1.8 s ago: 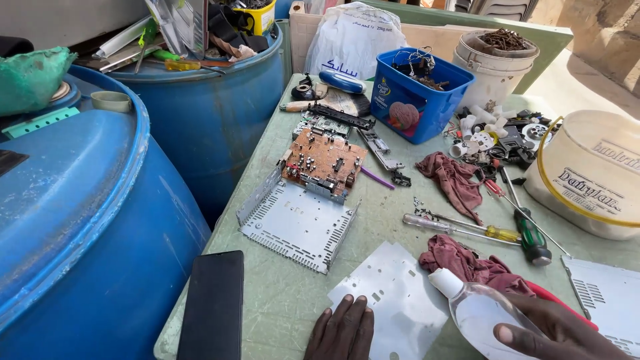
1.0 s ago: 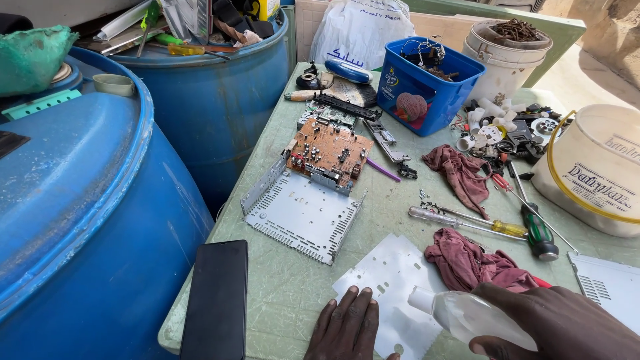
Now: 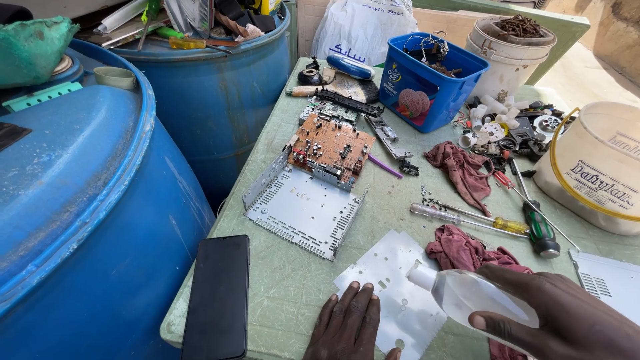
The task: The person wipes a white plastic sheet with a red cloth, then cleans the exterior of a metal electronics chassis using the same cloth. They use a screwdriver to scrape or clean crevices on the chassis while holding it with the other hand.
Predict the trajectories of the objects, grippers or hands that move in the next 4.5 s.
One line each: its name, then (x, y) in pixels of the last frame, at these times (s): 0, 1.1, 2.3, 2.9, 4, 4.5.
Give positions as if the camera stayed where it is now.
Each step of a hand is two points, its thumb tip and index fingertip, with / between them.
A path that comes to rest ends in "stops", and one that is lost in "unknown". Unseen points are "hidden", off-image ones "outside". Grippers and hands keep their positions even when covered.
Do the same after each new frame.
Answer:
clear plastic bottle with white cap: (470, 297) (422, 116) stops
white plastic sheet with cutouts: (393, 292) (393, 292) (385, 297) (392, 305) (386, 294) (382, 284)
red cloth: (472, 256) (472, 256) (518, 315) (517, 352) (483, 337) (466, 327)
left hand: (401, 340)/(376, 296) (367, 301)/(370, 301) (390, 347)/(368, 298) (356, 344)/(369, 302) (360, 349)/(370, 294) (359, 342)/(346, 276)
right hand: (471, 318)/(474, 270) (417, 121)/(435, 108) (414, 321)/(401, 284) (405, 346)/(401, 339) (397, 324)/(388, 308) (371, 318)/(368, 310)

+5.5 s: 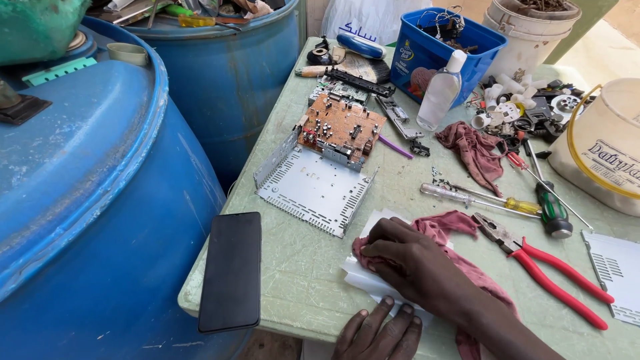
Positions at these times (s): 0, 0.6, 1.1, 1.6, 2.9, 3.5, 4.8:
white plastic sheet with cutouts: (392, 272) (393, 276) (399, 269) (405, 258) (411, 266) (400, 265) (418, 266)
red cloth: (455, 260) (457, 256) (458, 252) (454, 253) (451, 263) (440, 255) (479, 305)
left hand: (410, 332)/(418, 324) (412, 325)/(418, 323) (412, 334)/(419, 321) (407, 342)/(419, 319) (404, 333)/(418, 321) (405, 331)/(416, 319) (441, 294)/(424, 241)
right hand: (374, 253)/(372, 251) (371, 247)/(368, 247) (375, 270)/(374, 274) (397, 290)/(382, 299) (362, 258)/(356, 257) (348, 265)/(349, 266) (433, 227)/(427, 222)

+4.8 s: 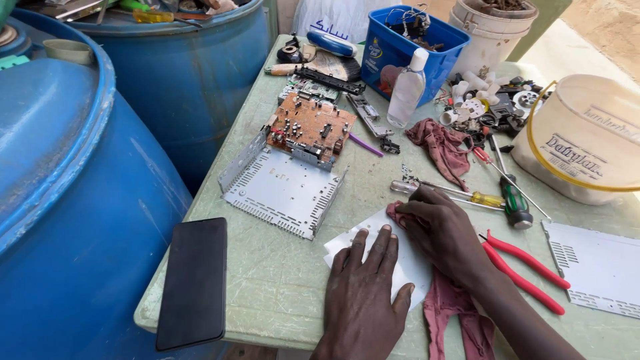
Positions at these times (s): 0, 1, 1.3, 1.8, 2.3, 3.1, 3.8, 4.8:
white plastic sheet with cutouts: (388, 260) (389, 259) (391, 256) (399, 259) (398, 259) (418, 304) (393, 272) (373, 266)
red cloth: (448, 295) (467, 299) (504, 285) (516, 306) (527, 326) (506, 324) (498, 302) (449, 292)
left hand: (411, 287)/(394, 234) (412, 287)/(396, 236) (412, 283)/(398, 234) (398, 273)/(401, 237) (400, 275)/(403, 238) (376, 332)/(390, 314) (358, 265)/(339, 218) (365, 322)/(358, 278)
right hand: (402, 220)/(397, 215) (406, 219)/(404, 227) (434, 279)/(429, 283) (421, 302)/(425, 309) (416, 306)/(426, 320) (497, 285)/(483, 282) (492, 252)/(479, 243) (395, 214)/(392, 211)

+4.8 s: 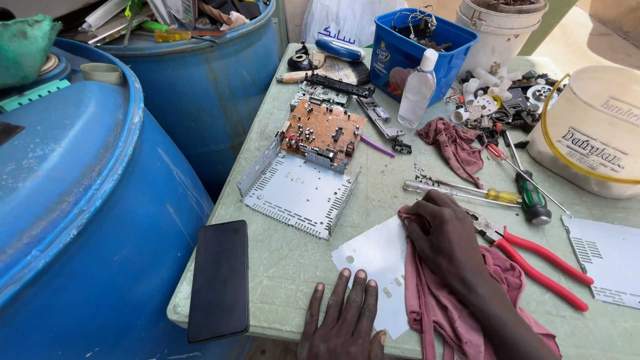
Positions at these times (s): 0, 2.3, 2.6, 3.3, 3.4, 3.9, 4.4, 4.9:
white plastic sheet with cutouts: (388, 270) (367, 281) (367, 281) (370, 283) (375, 276) (384, 264) (382, 265) (380, 268)
red cloth: (465, 295) (456, 288) (454, 292) (448, 278) (453, 283) (450, 287) (441, 282) (439, 286)
right hand: (408, 219)/(405, 216) (377, 245)/(367, 234) (379, 245)/(373, 221) (356, 241)/(349, 239) (364, 261)/(355, 259) (367, 286)/(355, 276) (343, 279)/(335, 288) (339, 266)/(329, 269)

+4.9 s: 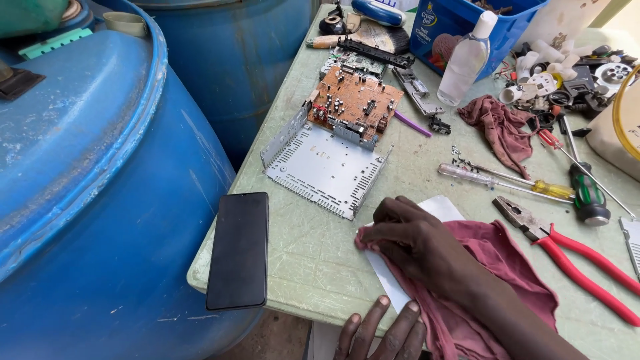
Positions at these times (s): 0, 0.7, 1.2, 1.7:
white plastic sheet with cutouts: (412, 250) (436, 256) (433, 255) (435, 244)
red cloth: (480, 275) (504, 325) (505, 338) (522, 290)
left hand: (418, 343)/(423, 322) (400, 300)/(412, 260) (395, 298)/(412, 262) (459, 290)/(436, 227)
right hand: (369, 243)/(356, 245) (454, 308)/(443, 292) (478, 277)/(468, 263) (496, 263)/(489, 250)

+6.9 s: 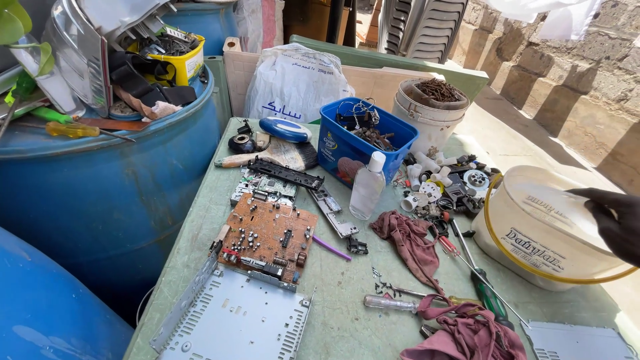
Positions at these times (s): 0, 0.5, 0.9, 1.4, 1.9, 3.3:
perforated metal chassis with side walls: (240, 320) (240, 320) (240, 320) (259, 348) (308, 354) outside

